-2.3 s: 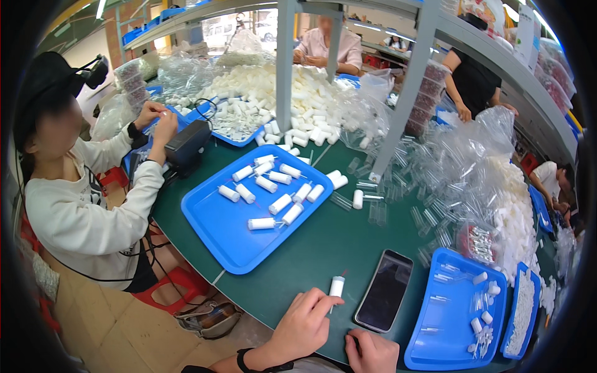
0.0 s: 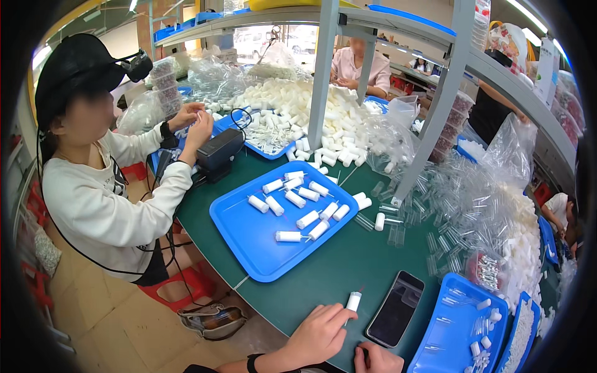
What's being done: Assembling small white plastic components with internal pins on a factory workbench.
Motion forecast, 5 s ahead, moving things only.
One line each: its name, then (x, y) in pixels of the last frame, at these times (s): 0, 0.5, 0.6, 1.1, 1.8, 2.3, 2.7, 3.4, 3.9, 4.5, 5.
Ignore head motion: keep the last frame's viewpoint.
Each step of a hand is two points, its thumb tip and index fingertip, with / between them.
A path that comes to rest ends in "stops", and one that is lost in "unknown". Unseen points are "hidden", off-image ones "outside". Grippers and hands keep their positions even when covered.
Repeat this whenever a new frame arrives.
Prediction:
left hand: (339, 327)/(352, 315) (340, 327)/(351, 316) (340, 327)/(351, 316) (341, 327)/(352, 315) (341, 326)/(354, 310) (343, 326)/(352, 316) (337, 325)/(351, 313) (335, 326)/(348, 316) (339, 321)/(345, 315) (347, 315)/(347, 306) (332, 305)/(342, 286)

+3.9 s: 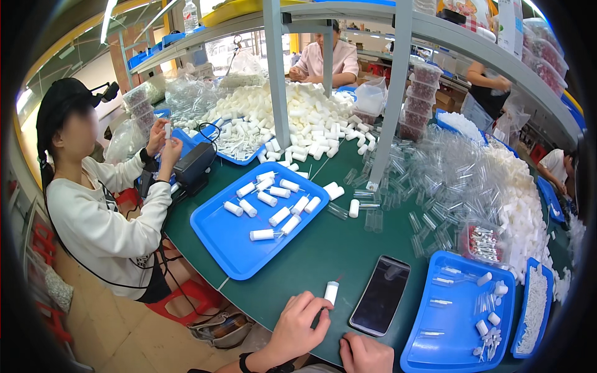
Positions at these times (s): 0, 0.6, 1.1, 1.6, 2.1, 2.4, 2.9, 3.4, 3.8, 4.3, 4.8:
round translucent cap with pin: hidden hidden hidden hidden hidden hidden hidden hidden hidden (498, 327) (510, 310)
left hand: (324, 314)/(328, 308) (330, 307)/(328, 298) (313, 298)/(320, 279) (327, 301)/(326, 273) (325, 302)/(324, 276) (321, 298)/(320, 273) (322, 292)/(314, 262) (323, 291)/(314, 261) (320, 286)/(315, 262) (315, 287)/(318, 259) (319, 289)/(319, 262)
right hand: (347, 343)/(351, 341) (345, 348)/(351, 345) (339, 349)/(345, 340) (342, 360)/(342, 343) (335, 359)/(338, 342) (326, 363)/(330, 354) (473, 346)/(480, 340) (473, 338)/(482, 336) (474, 335)/(482, 336) (494, 328)/(501, 327) (506, 315)/(512, 307)

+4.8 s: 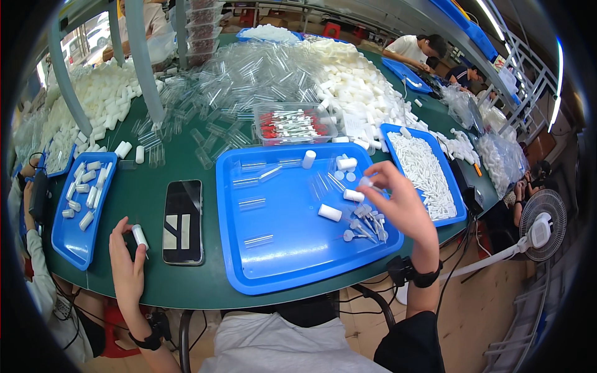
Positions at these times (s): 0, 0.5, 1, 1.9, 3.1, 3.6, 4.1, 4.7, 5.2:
white plastic cylinder body: (354, 196) (354, 195) (328, 204) (273, 293) (282, 296) (289, 299) (292, 299) (287, 300) (278, 301)
round translucent cap with pin: (366, 182) (354, 193) (350, 227) (316, 287) (304, 291) (297, 280) (294, 279) (292, 284) (285, 287)
left hand: (138, 244)/(125, 220) (132, 241)/(121, 222) (249, 288)/(261, 247) (265, 292)/(276, 262) (277, 300)/(285, 269) (284, 298)/(293, 269) (284, 300)/(292, 271) (283, 306)/(276, 260) (282, 315)/(272, 256)
right hand: (363, 190)/(369, 178) (352, 199)/(349, 194) (349, 239)/(336, 213) (302, 304)/(302, 273) (292, 304)/(293, 278) (280, 295)/(292, 269) (280, 292)/(290, 268) (280, 293)/(283, 272) (280, 290)/(275, 274)

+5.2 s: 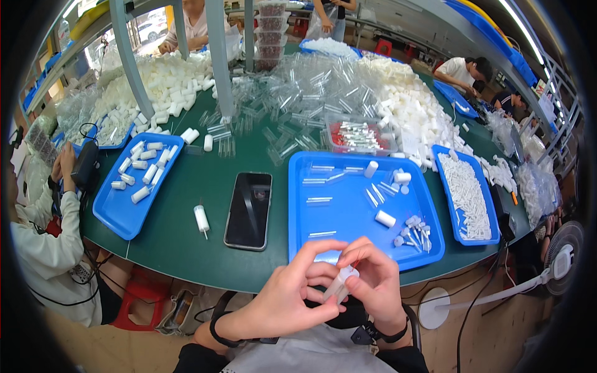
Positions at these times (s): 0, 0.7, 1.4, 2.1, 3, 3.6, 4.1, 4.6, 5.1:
white plastic cylinder body: (339, 287) (339, 284) (349, 280) (350, 257) (374, 284) (359, 285) (347, 282) (341, 286) (331, 287)
round translucent cap with pin: (348, 274) (351, 274) (365, 273) (351, 254) (389, 286) (384, 285) (370, 280) (362, 283) (348, 283)
left hand: (340, 300)/(341, 245) (344, 291)/(338, 255) (326, 312)/(327, 286) (311, 292)/(298, 261) (311, 271)/(314, 246) (340, 300)/(346, 269) (335, 296)/(337, 269) (333, 299)/(341, 274) (333, 297)/(334, 274)
right hand: (341, 277)/(340, 261) (350, 274)/(345, 261) (339, 287)/(342, 268) (324, 261)/(334, 247) (358, 299)/(368, 278) (346, 300)/(359, 272) (336, 294)/(346, 269) (333, 300)/(340, 274) (329, 291)/(327, 269)

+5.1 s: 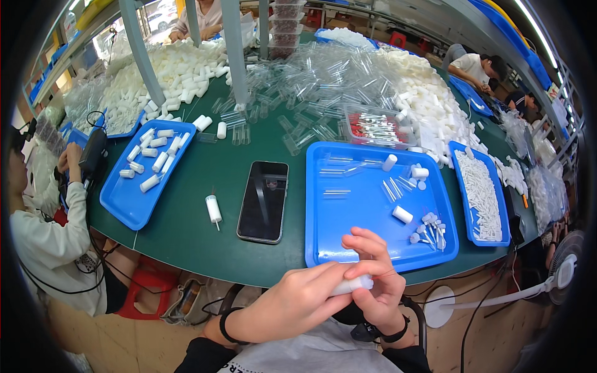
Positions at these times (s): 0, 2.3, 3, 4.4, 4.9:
white plastic cylinder body: (349, 285) (331, 268) (344, 280) (344, 306) (361, 312)
round translucent cap with pin: (367, 282) (334, 252) (351, 270) (345, 303) (364, 309)
left hand: (349, 296)/(352, 272) (325, 253)/(350, 262) (349, 292)/(358, 273) (355, 340)/(364, 292) (365, 324)/(380, 302)
right hand: (346, 289)/(346, 267) (381, 267)/(358, 251) (351, 269)/(316, 250) (323, 320)/(295, 272) (364, 328)/(327, 288)

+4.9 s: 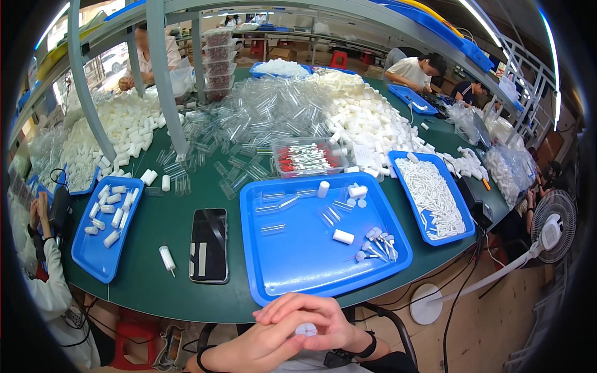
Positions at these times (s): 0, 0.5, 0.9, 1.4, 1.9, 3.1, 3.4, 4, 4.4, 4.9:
white plastic cylinder body: (304, 333) (290, 359) (286, 366) (288, 362) (309, 354) (293, 355) (285, 356) (285, 352) (287, 348) (288, 318)
round translucent cap with pin: (306, 330) (291, 356) (287, 364) (289, 360) (313, 352) (295, 353) (289, 355) (287, 350) (289, 347) (291, 302)
left hand: (310, 344)/(321, 322) (316, 372)/(321, 347) (315, 362)/(313, 340) (317, 362)/(313, 341) (316, 363)/(319, 341) (321, 369)/(328, 325) (316, 370)/(323, 328) (315, 360)/(317, 325) (310, 353)/(307, 325) (286, 308)/(303, 297)
right hand: (308, 347)/(270, 315) (278, 368)/(242, 328) outside/(243, 341) outside/(247, 344) outside/(260, 336) (289, 363)/(251, 333) (285, 372)/(246, 340) (299, 367)/(246, 334) (276, 366)/(251, 334) (303, 349)/(312, 281)

